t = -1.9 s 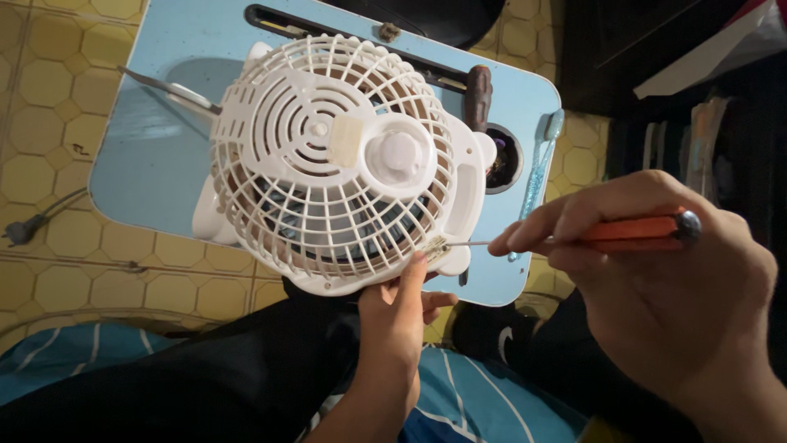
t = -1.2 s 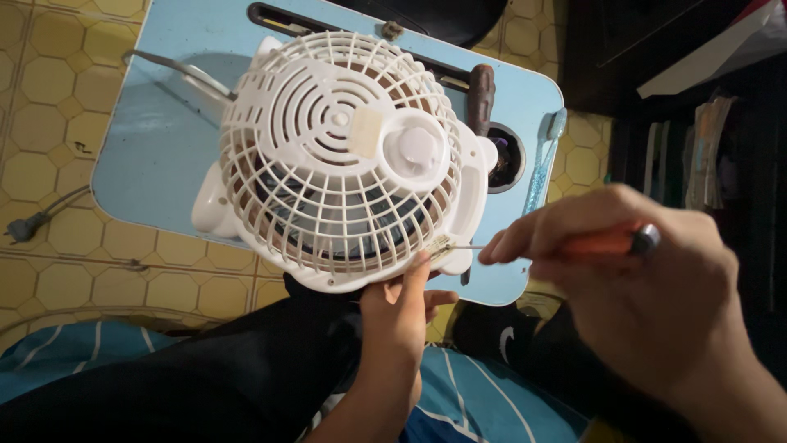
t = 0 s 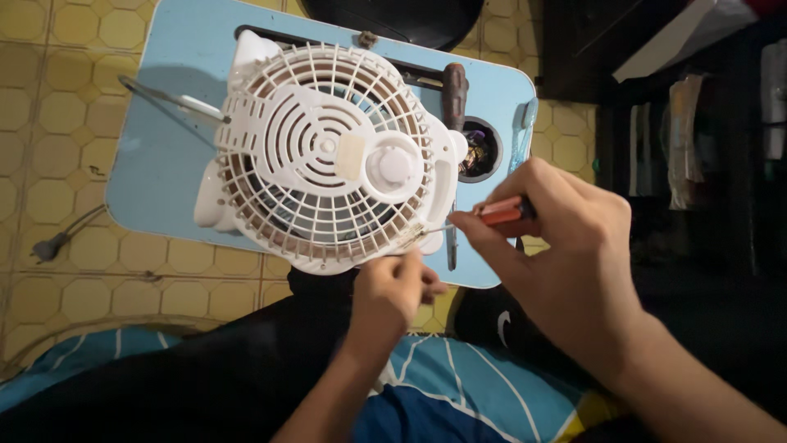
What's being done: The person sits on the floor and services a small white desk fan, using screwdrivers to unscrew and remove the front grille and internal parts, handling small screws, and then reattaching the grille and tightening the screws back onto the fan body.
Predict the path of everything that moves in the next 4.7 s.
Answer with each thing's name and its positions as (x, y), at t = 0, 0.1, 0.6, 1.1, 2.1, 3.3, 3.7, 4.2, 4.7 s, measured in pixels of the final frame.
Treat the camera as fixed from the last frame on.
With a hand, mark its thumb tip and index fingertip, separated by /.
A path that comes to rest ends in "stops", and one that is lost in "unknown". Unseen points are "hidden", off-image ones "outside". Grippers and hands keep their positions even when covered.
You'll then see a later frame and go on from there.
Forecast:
orange-handled screwdriver: (477, 218) (481, 216) (482, 232) (476, 231) (479, 231) (476, 229) (476, 234) (470, 223) (454, 178)
left hand: (421, 246)/(437, 279) (435, 261)/(436, 288) (464, 254)/(470, 209) (450, 235)/(450, 228) (449, 239)/(459, 230) (455, 245)/(453, 231) (454, 242)/(453, 234) (454, 233)/(466, 224) (449, 217)/(457, 208)
right hand: (457, 223)/(498, 215) (459, 226)/(500, 212) (446, 236)/(492, 247) (480, 247)/(479, 215) (467, 244)/(504, 217) (476, 251)/(504, 214) (464, 258)/(506, 211) (486, 291)/(499, 210) (555, 143)/(548, 147)

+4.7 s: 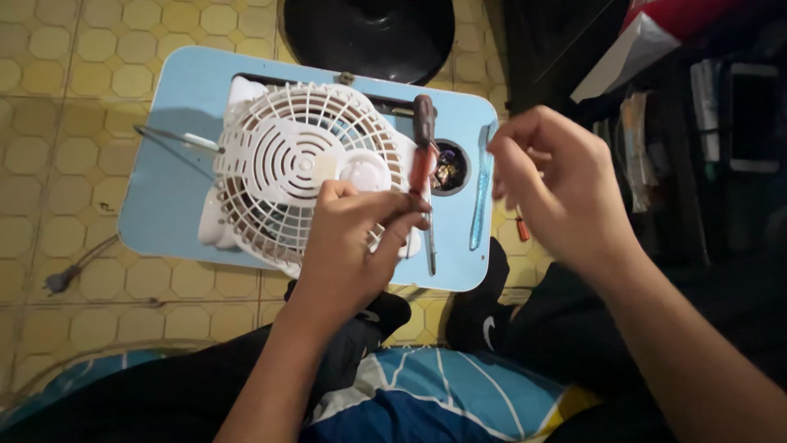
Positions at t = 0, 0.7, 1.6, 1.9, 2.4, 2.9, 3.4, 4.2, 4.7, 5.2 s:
small white desk fan: (307, 176) (266, 176) (228, 175) (226, 176) (221, 190) (225, 195) (221, 190) (217, 189) stops
orange-handled screwdriver: (417, 187) (183, 120) (150, 94) (95, 103) (106, 159) (180, 198) (185, 200) (214, 203) (347, 195) (415, 213)
left hand: (416, 220)/(421, 213) (232, 156)/(242, 151) (176, 147)/(201, 140) (147, 140)/(149, 169) (238, 215)/(123, 196) (249, 271)/(170, 233) (242, 273)/(175, 239) (239, 257)/(192, 262) (297, 249)/(274, 238) (302, 232)/(298, 202)
right hand: (498, 154)/(495, 157) (360, 192)/(372, 181) (364, 128)/(361, 120) (382, 124)/(373, 123) (413, 205)/(410, 202) (355, 268)/(362, 261) (336, 257)/(347, 254) (348, 238)/(349, 225) (347, 183)/(339, 192) (429, 215)/(435, 185)

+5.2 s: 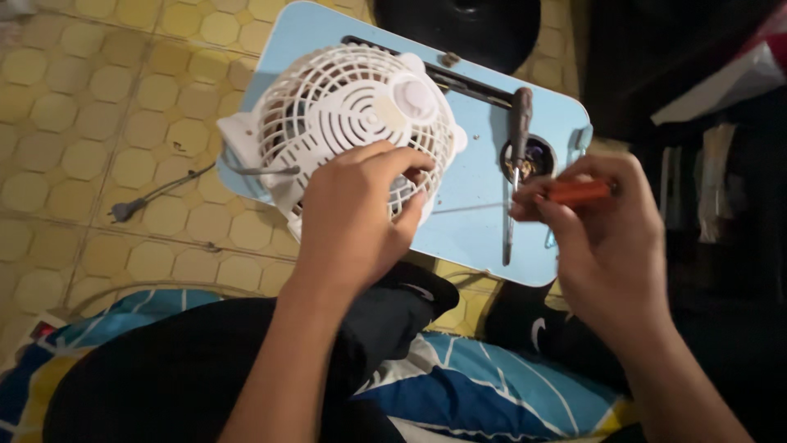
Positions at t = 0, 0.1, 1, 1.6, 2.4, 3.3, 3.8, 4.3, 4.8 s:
small white desk fan: (350, 138) (358, 137) (363, 133) (368, 136) (351, 144) stops
orange-handled screwdriver: (535, 198) (509, 192) (504, 188) (487, 185) (484, 180) (485, 177) (485, 173) (484, 172) (486, 167)
left hand: (421, 197)/(427, 167) (424, 194)/(431, 166) (426, 196)/(438, 178) (454, 206)/(471, 180) (466, 199)/(466, 189) (467, 197)/(470, 184) (462, 195)/(464, 180) (465, 193)/(464, 178) (464, 187)/(458, 175)
right hand: (550, 202)/(566, 174) (531, 196)/(537, 166) (512, 192)/(520, 163) (499, 191)/(500, 159) (499, 182)/(487, 157) (524, 189)/(485, 151) (532, 186)/(484, 150) (530, 178)/(477, 146) (514, 164)/(476, 139)

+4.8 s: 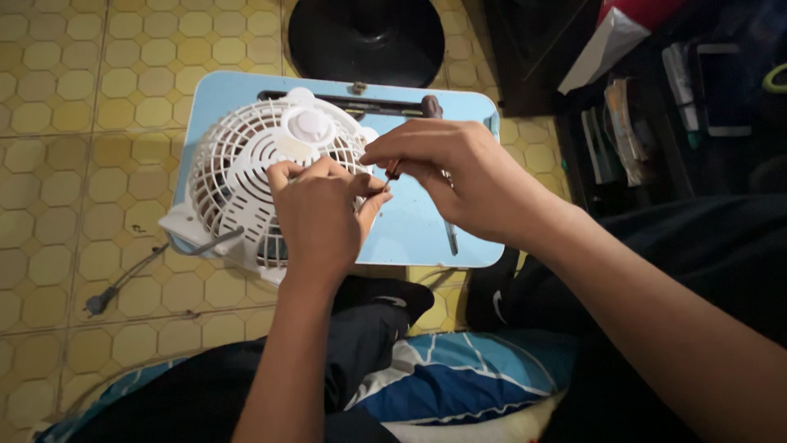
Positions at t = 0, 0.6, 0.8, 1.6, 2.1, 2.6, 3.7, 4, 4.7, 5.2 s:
orange-handled screwdriver: (392, 174) (393, 173) (396, 175) (398, 170) (386, 183) (386, 175) (376, 181) (367, 189) (395, 177) (430, 148)
left hand: (387, 195)/(378, 186) (389, 197)/(382, 184) (390, 202)/(377, 187) (387, 203)/(379, 185) (387, 195)/(378, 186) (389, 197)/(379, 189) (375, 211)/(363, 202) (366, 206)/(377, 194) (380, 211)/(378, 189) (372, 177)/(368, 164)
right hand: (405, 166)/(367, 154) (391, 175)/(381, 158) (379, 187)/(396, 166) (378, 182)/(394, 159) (406, 181)/(368, 166) (390, 176)/(384, 159) (383, 191)/(380, 168) (374, 204)/(378, 149) (387, 190)/(401, 166) (441, 143)/(434, 118)

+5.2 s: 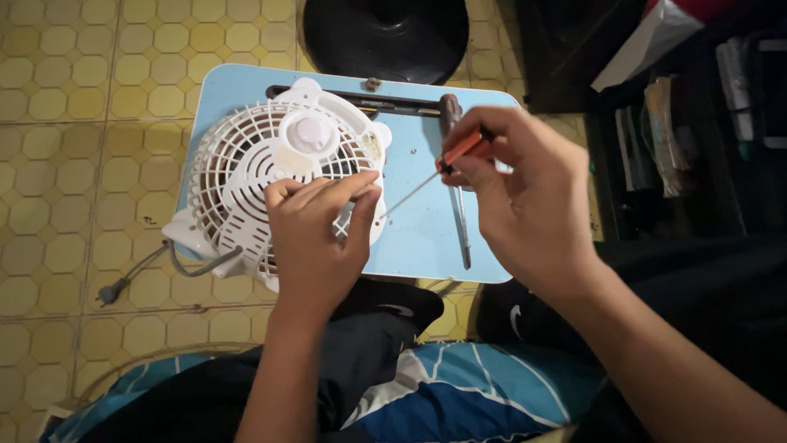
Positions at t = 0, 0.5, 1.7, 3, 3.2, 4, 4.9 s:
orange-handled screwdriver: (444, 167) (431, 186) (457, 181) (419, 177) (423, 183) (429, 245) (436, 222)
left hand: (379, 192)/(376, 177) (376, 192)/(376, 178) (357, 178)/(365, 169) (317, 223)/(289, 146) (321, 222)/(288, 148) (262, 184)/(225, 169) (162, 172)/(191, 181)
right hand: (457, 161)/(450, 134) (458, 188)/(444, 165) (485, 160)/(484, 126) (392, 150)/(397, 142) (392, 152)/(394, 149) (380, 183)/(390, 184) (406, 202)/(395, 186)

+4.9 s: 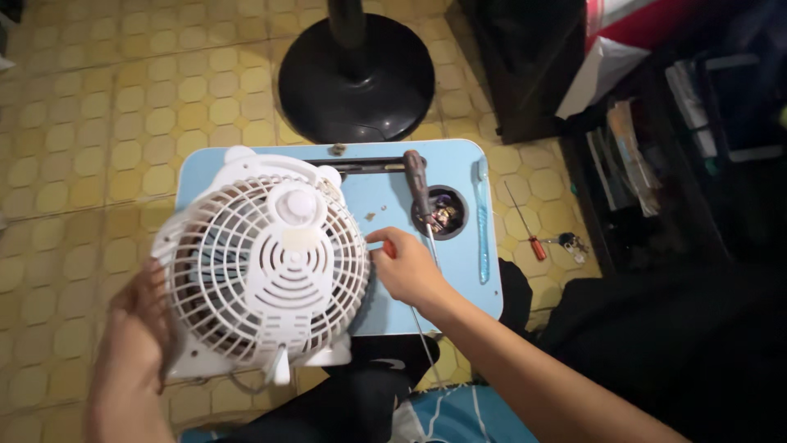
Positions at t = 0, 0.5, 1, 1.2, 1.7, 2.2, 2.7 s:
small white desk fan: (264, 265) (242, 264) (250, 266) (254, 275) (250, 289) (253, 299) (242, 272)
orange-handled screwdriver: (403, 283) (392, 255) (387, 239) stops
left hand: (147, 261)/(177, 263) (126, 271)/(155, 269) (131, 268)/(157, 264) (145, 275)/(145, 272) (155, 348)/(149, 303) (168, 349)/(182, 312) (246, 306)/(226, 277)
right hand: (383, 256)/(372, 241) (372, 235)/(373, 220) (371, 240)/(371, 232) (373, 234)/(349, 239) (346, 196)/(329, 203) (345, 196)/(323, 200) (353, 194)/(320, 202)

